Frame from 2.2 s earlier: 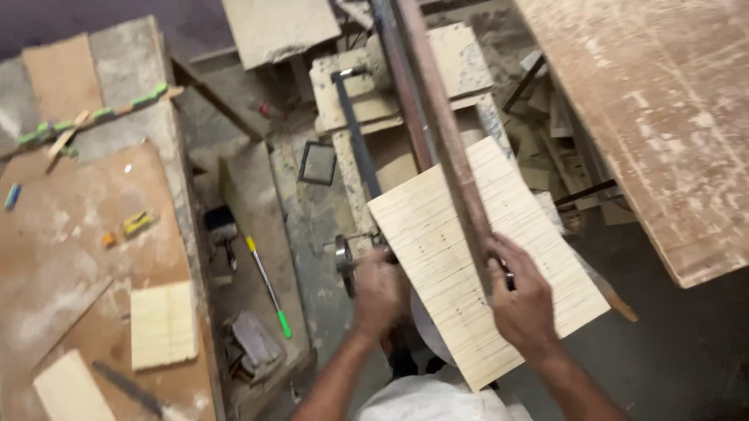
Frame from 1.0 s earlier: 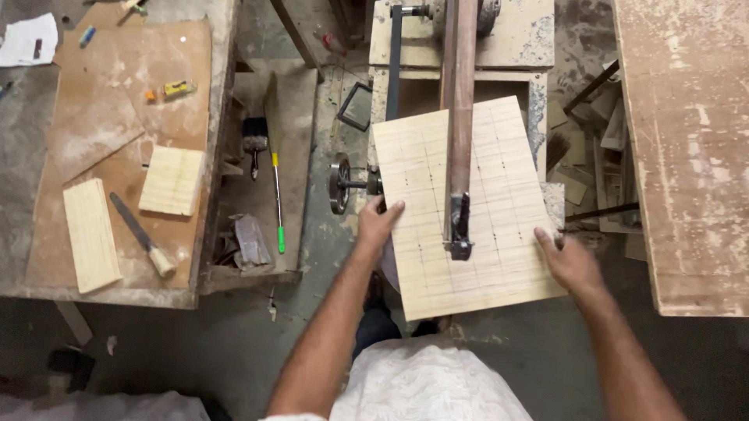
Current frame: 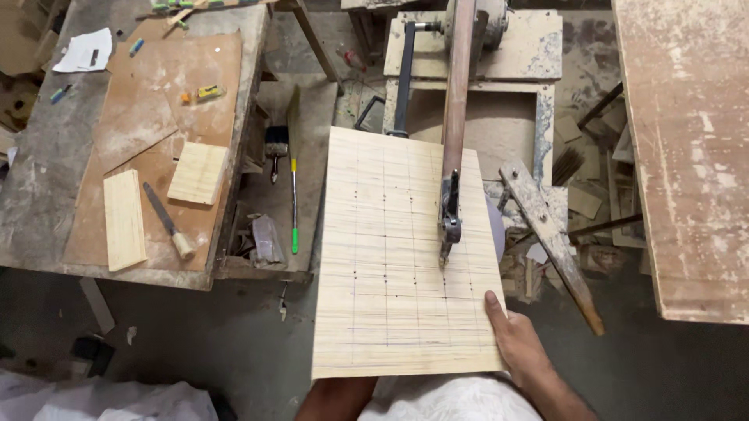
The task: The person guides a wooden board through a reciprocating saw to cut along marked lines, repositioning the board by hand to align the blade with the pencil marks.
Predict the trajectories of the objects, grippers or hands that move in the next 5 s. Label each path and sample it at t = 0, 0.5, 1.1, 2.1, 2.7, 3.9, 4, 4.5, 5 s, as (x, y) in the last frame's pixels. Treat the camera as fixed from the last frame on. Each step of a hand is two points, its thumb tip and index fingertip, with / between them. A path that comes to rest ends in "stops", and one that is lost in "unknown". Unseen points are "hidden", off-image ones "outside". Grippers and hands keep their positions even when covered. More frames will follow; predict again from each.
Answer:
pencil-marked plywood board: (407, 254) (395, 264) (394, 267) (387, 255) (378, 247) (380, 244) (382, 244) (380, 242) (385, 252)
left hand: (357, 223)/(381, 217) (358, 241)/(379, 235) (351, 250)/(369, 245) (344, 252)/(356, 247) (336, 247)/(345, 245) (337, 247)/(344, 246) (338, 247)/(343, 246) (339, 247)/(344, 247) (329, 251)/(334, 251)
right hand: (490, 295)/(471, 318) (476, 305)/(461, 333) (473, 304)/(465, 335) (470, 298)/(464, 324) (457, 288)/(451, 311) (459, 288)/(453, 311) (460, 289)/(453, 312) (458, 285)/(453, 309) (455, 290)/(452, 311)

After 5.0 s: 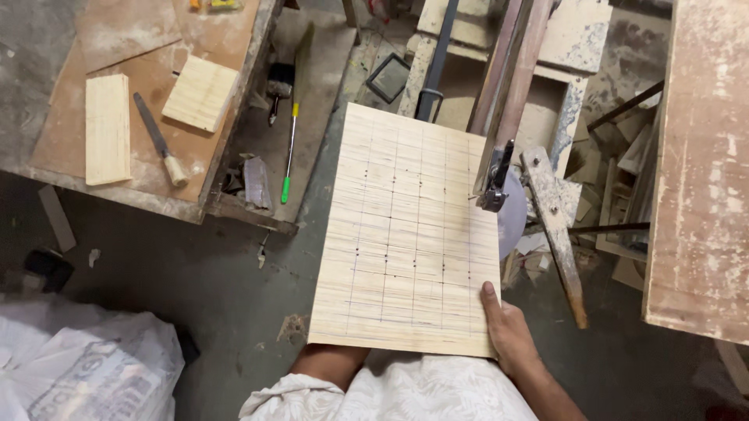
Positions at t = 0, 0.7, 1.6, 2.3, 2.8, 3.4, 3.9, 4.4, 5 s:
wooden saw arm with blade clamp: (527, 61) (527, 61) (524, 77) (517, 79) (522, 75) (511, 75) stops
paint-spattered wooden lever: (555, 230) (555, 230) (555, 230) (555, 230) (555, 230) (555, 228) (556, 226) (539, 217) (539, 217)
black blade tension lever: (503, 164) (503, 164) (503, 164) (503, 164) (476, 224) (486, 155) stops
left hand: (355, 218)/(359, 219) (428, 215)/(426, 200) (463, 215)/(467, 212) (461, 211)/(466, 208) (467, 209)/(469, 203) (456, 230)/(459, 186) (448, 239)/(439, 183) (457, 251)/(450, 196) (368, 297)/(395, 265)
right hand: (486, 285)/(470, 303) (456, 295)/(466, 305) (476, 150)/(501, 159) (472, 145)/(497, 155) (502, 176)/(491, 178) (510, 95)/(531, 74) (541, 299)/(565, 315) (493, 212)/(494, 202) (487, 211)/(483, 195)

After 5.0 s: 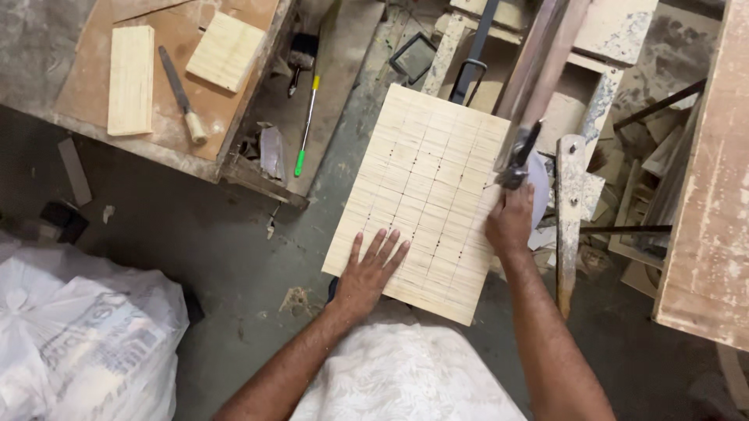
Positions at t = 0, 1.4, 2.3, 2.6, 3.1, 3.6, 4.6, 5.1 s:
pencil-marked plywood board: (419, 201) (424, 192) (424, 188) (425, 188) (423, 182) (425, 181) (424, 175) (428, 173)
left hand: (375, 273)/(405, 243) (373, 266)/(409, 235) (373, 261)/(408, 230) (373, 261)/(406, 230) (366, 251)/(405, 225) (375, 251)/(404, 222) (375, 246)/(405, 218) (375, 244)/(406, 215)
right hand: (503, 197)/(502, 180) (508, 186)/(508, 167) (504, 184)/(502, 179) (504, 188)/(503, 182) (506, 180)/(515, 169) (504, 185)/(504, 190) (503, 174)/(518, 161) (504, 175)/(517, 166)

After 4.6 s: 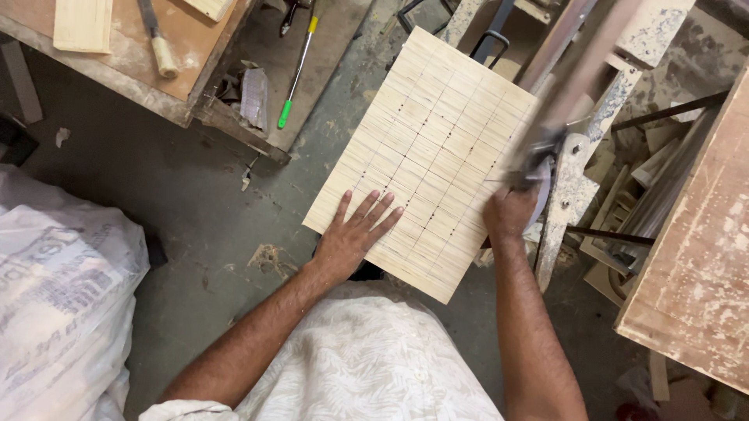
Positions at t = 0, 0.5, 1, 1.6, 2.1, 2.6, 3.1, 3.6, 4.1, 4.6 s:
pencil-marked plywood board: (426, 163) (430, 160) (428, 156) (431, 150) (433, 143) (439, 139) (442, 133) (443, 133) (443, 130) (445, 127)
left hand: (361, 233)/(400, 210) (361, 230)/(401, 206) (363, 225)/(404, 202) (364, 221)/(404, 197) (366, 215)/(406, 192) (370, 211)/(410, 188) (374, 202)/(414, 179) (377, 205)/(418, 178) (380, 203)/(420, 175) (380, 199)/(421, 173)
right hand: (510, 178)/(528, 166) (511, 178)/(525, 170) (508, 180)/(521, 170) (511, 174)/(522, 168) (513, 170)/(523, 164) (518, 164)/(527, 157) (519, 159)/(527, 153) (544, 161)/(537, 148) (556, 161)/(546, 153) (563, 156)/(554, 151)

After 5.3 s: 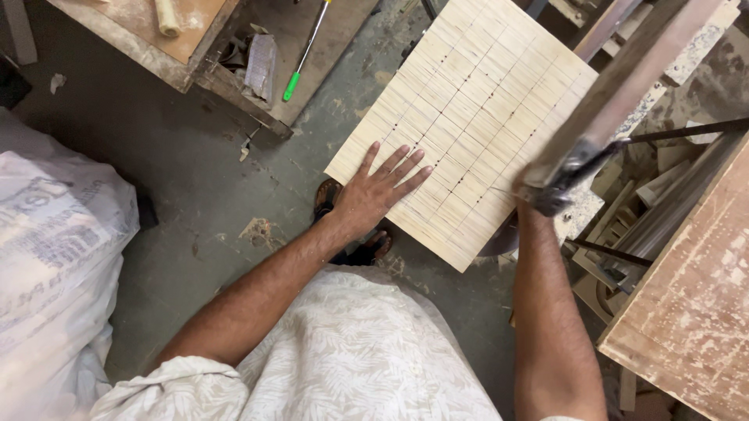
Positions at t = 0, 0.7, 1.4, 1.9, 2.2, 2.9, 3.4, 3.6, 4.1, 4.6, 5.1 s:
pencil-marked plywood board: (463, 123) (462, 120) (465, 117) (523, 148) (550, 180) (542, 187) (524, 198) stops
wooden saw arm with blade clamp: (647, 61) (647, 61) (647, 61) (647, 61) (647, 61) (647, 61) (647, 61) (647, 61) (620, 68) (619, 58) (652, 79)
paint-spattered wooden lever: (563, 215) (563, 215) (563, 215) (563, 215) (563, 215) (531, 306) (527, 334) (525, 345) stops
metal handwheel: hidden hidden hidden (394, 71) (394, 71) (394, 71) (394, 71) (397, 67) (401, 73) (401, 97) (401, 97)
black blade tension lever: (590, 166) (590, 166) (590, 166) (590, 166) (590, 166) (590, 166) (565, 130) (541, 153) outside (623, 72) (582, 206)
left hand: (383, 190)/(429, 169) (384, 185)/(432, 167) (387, 181)/(433, 163) (418, 115)/(441, 86) (450, 152)/(439, 106) (427, 143)/(419, 133) (419, 114)/(417, 102) (427, 54)/(420, 26) (420, 70)/(427, 44) (461, 224)/(486, 212) (450, 261)/(490, 241)
right hand: (586, 164)/(576, 159) (590, 162)/(579, 163) (535, 182)/(554, 150) (525, 208)/(546, 187) (467, 301)/(485, 285) (534, 341)/(510, 350) (581, 232)/(559, 218) (569, 243)/(542, 236) (561, 145)/(593, 140) (531, 190)/(524, 172) (482, 214)/(546, 173)

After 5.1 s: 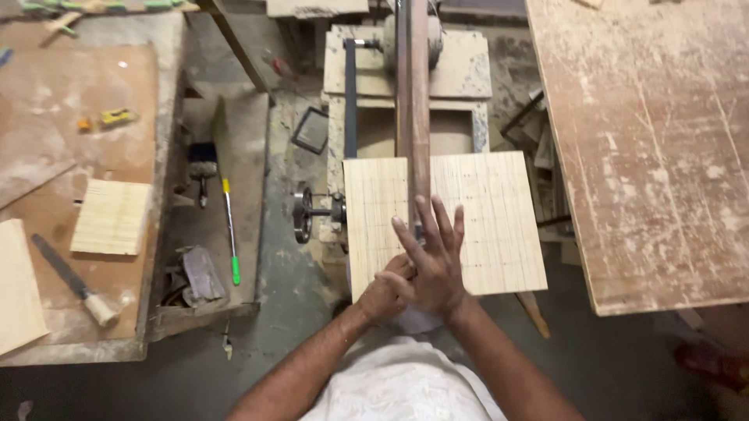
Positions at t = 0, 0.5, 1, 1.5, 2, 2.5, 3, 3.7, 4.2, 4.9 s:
pencil-marked plywood board: (444, 226) (456, 213) (452, 219) (449, 223) (461, 221) (482, 218) (474, 220) (462, 223) (468, 225) (457, 226)
wooden saw arm with blade clamp: (419, 123) (435, 121) (435, 121) (435, 121) (435, 121) (435, 121) (435, 121) (435, 121) (435, 121) (441, 107)
black blade tension lever: (415, 260) (444, 307) (432, 283) (441, 231) stops
left hand: (411, 293)/(425, 261) (373, 211)/(359, 202) (370, 218)/(352, 197) (392, 250)/(407, 222) (380, 200)/(375, 193) (420, 275)/(418, 256) (412, 246)/(405, 231) (392, 264)/(387, 250) (419, 262)/(421, 255) (423, 260)/(426, 254)
right hand: (388, 266)/(399, 222) (512, 282)/(491, 231) (445, 283)/(480, 239) (498, 264)/(498, 243) (486, 281)/(488, 262) (500, 294)/(503, 269) (489, 289)/(492, 268) (478, 283)/(478, 266) (477, 290)/(467, 285) (436, 205)/(452, 187)

